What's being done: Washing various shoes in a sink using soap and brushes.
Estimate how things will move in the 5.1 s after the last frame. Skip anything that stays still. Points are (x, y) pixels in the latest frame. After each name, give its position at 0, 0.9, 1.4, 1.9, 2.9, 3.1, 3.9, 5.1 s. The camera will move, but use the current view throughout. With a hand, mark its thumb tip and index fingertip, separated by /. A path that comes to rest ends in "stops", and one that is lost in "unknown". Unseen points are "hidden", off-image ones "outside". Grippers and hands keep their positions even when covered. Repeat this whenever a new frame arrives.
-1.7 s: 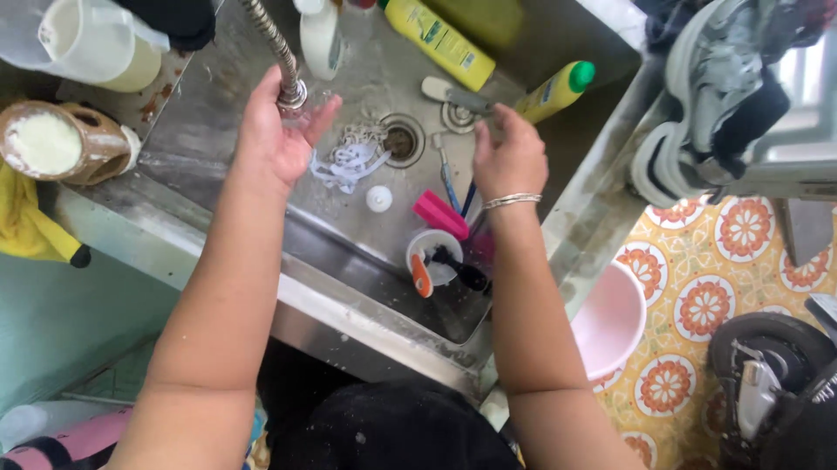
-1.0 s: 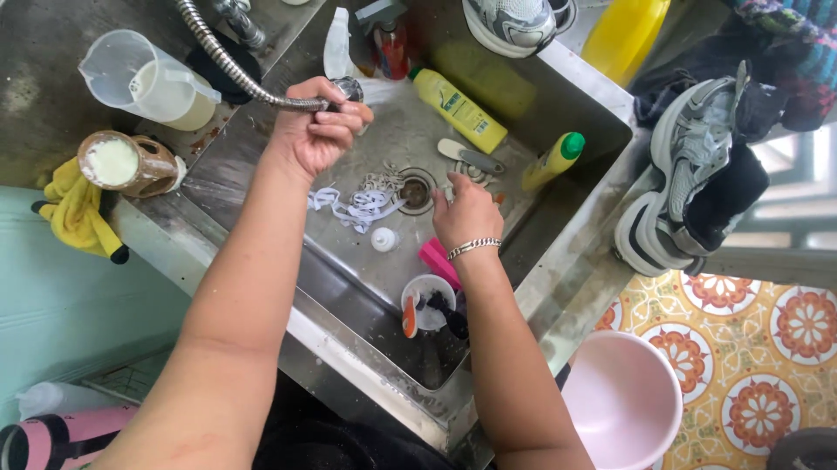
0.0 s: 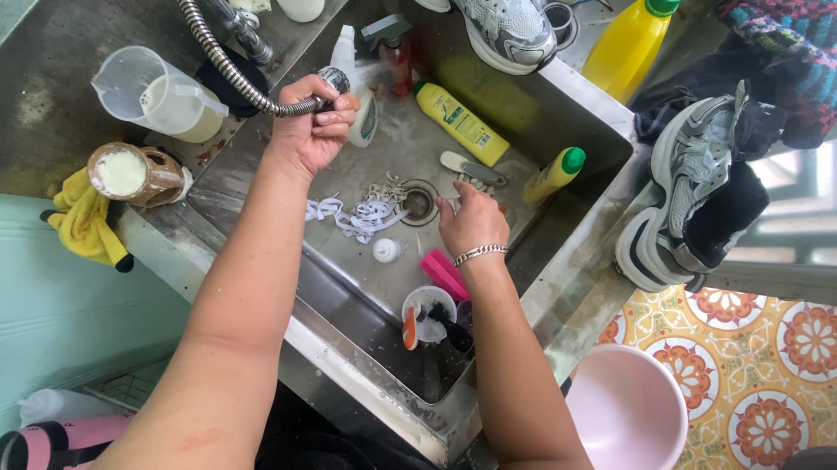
chrome flexible faucet sprayer: (332, 82) (338, 66) (349, 92) (340, 101) (372, 77) (370, 81) (371, 109) (341, 130)
left hand: (329, 87)/(330, 100) (340, 69)/(342, 83) (341, 74)/(352, 99) (325, 88)/(353, 101) (346, 86)/(366, 101) (345, 87)/(365, 100) (348, 105)/(362, 119) (330, 97)/(357, 111)
right hand: (439, 201)/(456, 186) (445, 199)/(462, 182) (454, 197)/(472, 181) (475, 183)/(492, 170) (442, 214)/(451, 205) (450, 208)/(461, 194) (410, 108)/(403, 97) (425, 207)/(424, 180)

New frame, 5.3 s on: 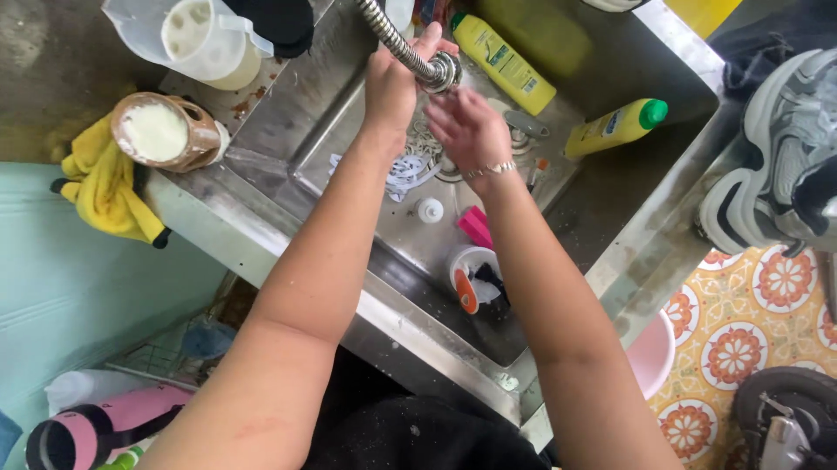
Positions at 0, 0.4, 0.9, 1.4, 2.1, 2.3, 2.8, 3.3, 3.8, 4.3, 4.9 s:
chrome flexible faucet sprayer: (439, 72) (439, 65) (437, 67) (440, 75) (440, 76) (439, 75) (408, 79) stops
off-white shoelace bundle: (421, 141) (421, 141) (418, 141) (453, 105) (452, 98) (451, 108) (504, 177) (509, 177) (508, 178) (350, 210) (82, 178)
left hand: (432, 26)/(449, 52) (436, 19)/(451, 47) (434, 16)/(448, 44) (446, 17)/(448, 52) (447, 21)/(451, 53) (443, 24)/(447, 55) (380, 17)/outside outside outside (316, 272)/(302, 278) (294, 281)/(285, 294)
right hand: (465, 97)/(453, 82) (456, 58)/(456, 67) (413, 144)/(417, 127) (477, 79)/(460, 73) (473, 68)/(444, 70) (465, 83)/(449, 77) (530, 158)/(504, 149) (539, 159)/(517, 134) (541, 168)/(518, 132) (362, 211)/(363, 183) (117, 162)/(84, 148)

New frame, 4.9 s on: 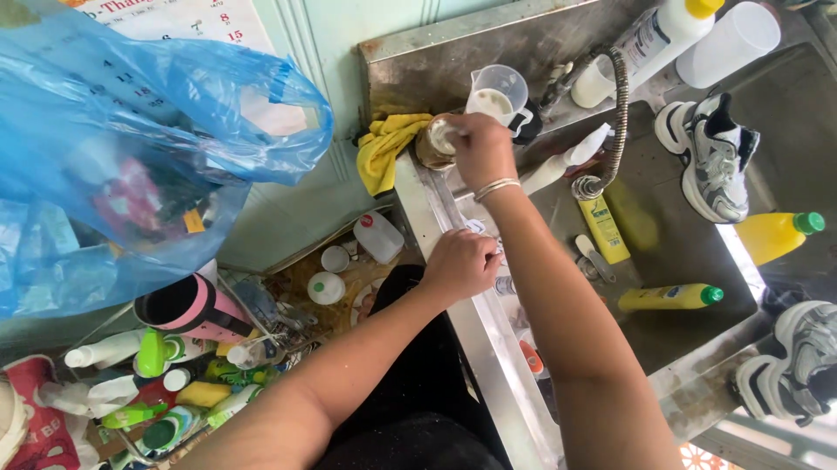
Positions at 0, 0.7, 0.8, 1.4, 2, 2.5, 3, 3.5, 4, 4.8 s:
off-white shoelace bundle: (445, 133) (578, 290) (587, 302) (602, 295) (591, 294) (597, 292) (598, 306) (590, 303) (604, 294) (602, 315)
orange and white scrub brush: (531, 355) (531, 355) (531, 355) (531, 355) (584, 343) (604, 312) (619, 308) (597, 318) (602, 313) (629, 312)
left hand: (500, 257)/(486, 262) (573, 253)/(614, 286) (595, 266)/(630, 289) (616, 271)/(628, 277) (593, 245)/(593, 277) (595, 264)/(607, 273) (600, 277)/(608, 284) (595, 280)/(598, 287) (600, 273)/(610, 285) (606, 291)/(615, 300)
right hand: (455, 137)/(450, 122) (595, 282)/(595, 276) (591, 303)/(601, 286) (631, 316)/(663, 316) (589, 354)/(593, 347) (603, 319)/(616, 311) (613, 315)/(620, 310) (601, 324)/(611, 317) (603, 323)/(614, 315) (624, 318)/(628, 314)

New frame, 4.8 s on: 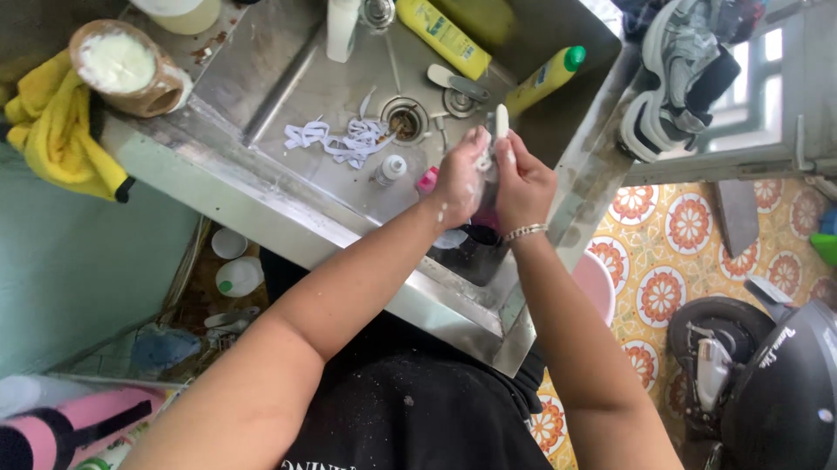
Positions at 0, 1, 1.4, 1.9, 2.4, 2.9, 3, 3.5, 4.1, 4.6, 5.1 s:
off-white shoelace bundle: (483, 154) (465, 123) (468, 129) (471, 122) (478, 150) (467, 133) (478, 139) (475, 130) (469, 128) (472, 144) (466, 142)
orange and white scrub brush: (504, 134) (471, 162) (481, 154) (474, 149) (502, 135) (479, 161) (502, 133) (481, 165) (477, 167) (494, 145) (495, 158)
left hand: (472, 124)/(488, 128) (446, 98)/(471, 106) (451, 99)/(477, 105) (450, 97)/(478, 109) (455, 107)/(488, 114) (442, 98)/(473, 111) (450, 108)/(485, 113) (441, 94)/(484, 115) (430, 91)/(479, 110) (446, 97)/(492, 117) (436, 98)/(480, 120)
right hand: (498, 147)/(505, 137) (471, 175)/(483, 152) (481, 163)/(497, 141) (471, 168)/(485, 143) (491, 152)/(501, 132) (481, 172)/(489, 144) (493, 157)/(504, 132) (483, 178)/(491, 146) (485, 180)/(489, 149) (491, 170)/(495, 139) (496, 178)/(502, 149)

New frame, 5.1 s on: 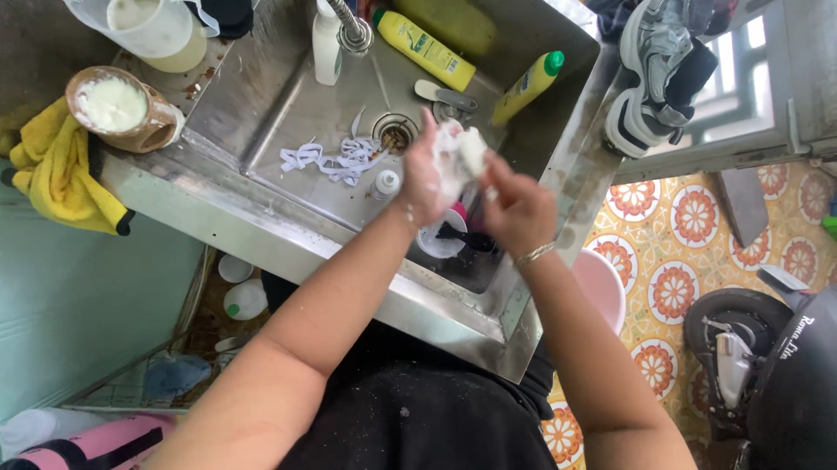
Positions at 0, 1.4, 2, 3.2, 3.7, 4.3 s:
off-white shoelace bundle: (451, 150) (464, 140) (475, 137) (467, 195) stops
orange and white scrub brush: (480, 164) (545, 162) (542, 178) (495, 167) (466, 186) (479, 173)
left hand: (418, 110)/(463, 127) (468, 136)/(465, 112) (485, 149)/(490, 104) (482, 151)/(494, 164) (480, 153)/(492, 166) (469, 151)/(488, 167)
right hand: (484, 183)/(487, 155) (543, 181)/(553, 160) (538, 200)/(548, 177) (507, 147)/(522, 173) (491, 156)/(497, 170) (492, 151)/(503, 170)

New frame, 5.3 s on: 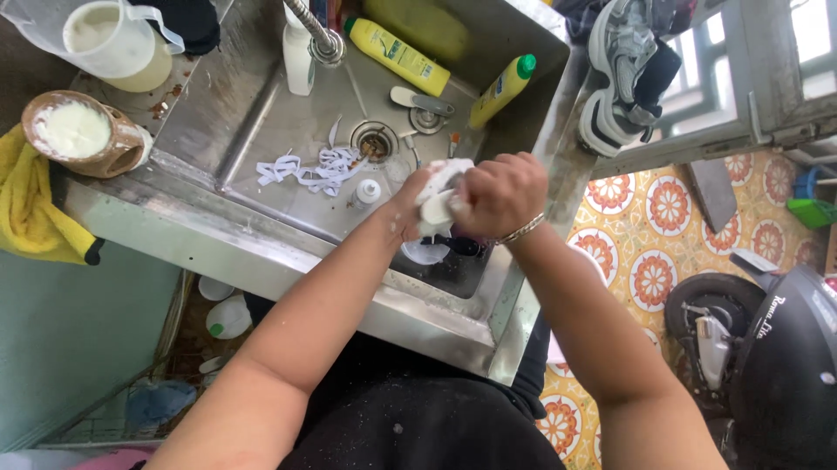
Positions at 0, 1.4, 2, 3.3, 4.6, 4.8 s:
off-white shoelace bundle: (442, 191) (451, 203) (450, 202) (433, 125) (429, 152) (425, 175)
orange and white scrub brush: (446, 205) (487, 158) (487, 163) (428, 242) (436, 191) (467, 165)
left hand: (444, 162)/(466, 167) (454, 165)/(470, 176) (457, 171)/(467, 182) (444, 134)/(435, 106) (425, 138)/(439, 143) (418, 146)/(440, 143)
right hand: (473, 172)/(484, 183) (493, 149)/(492, 161) (499, 148)/(499, 159) (437, 257)/(433, 248) (449, 192)/(461, 185) (459, 179)/(473, 172)

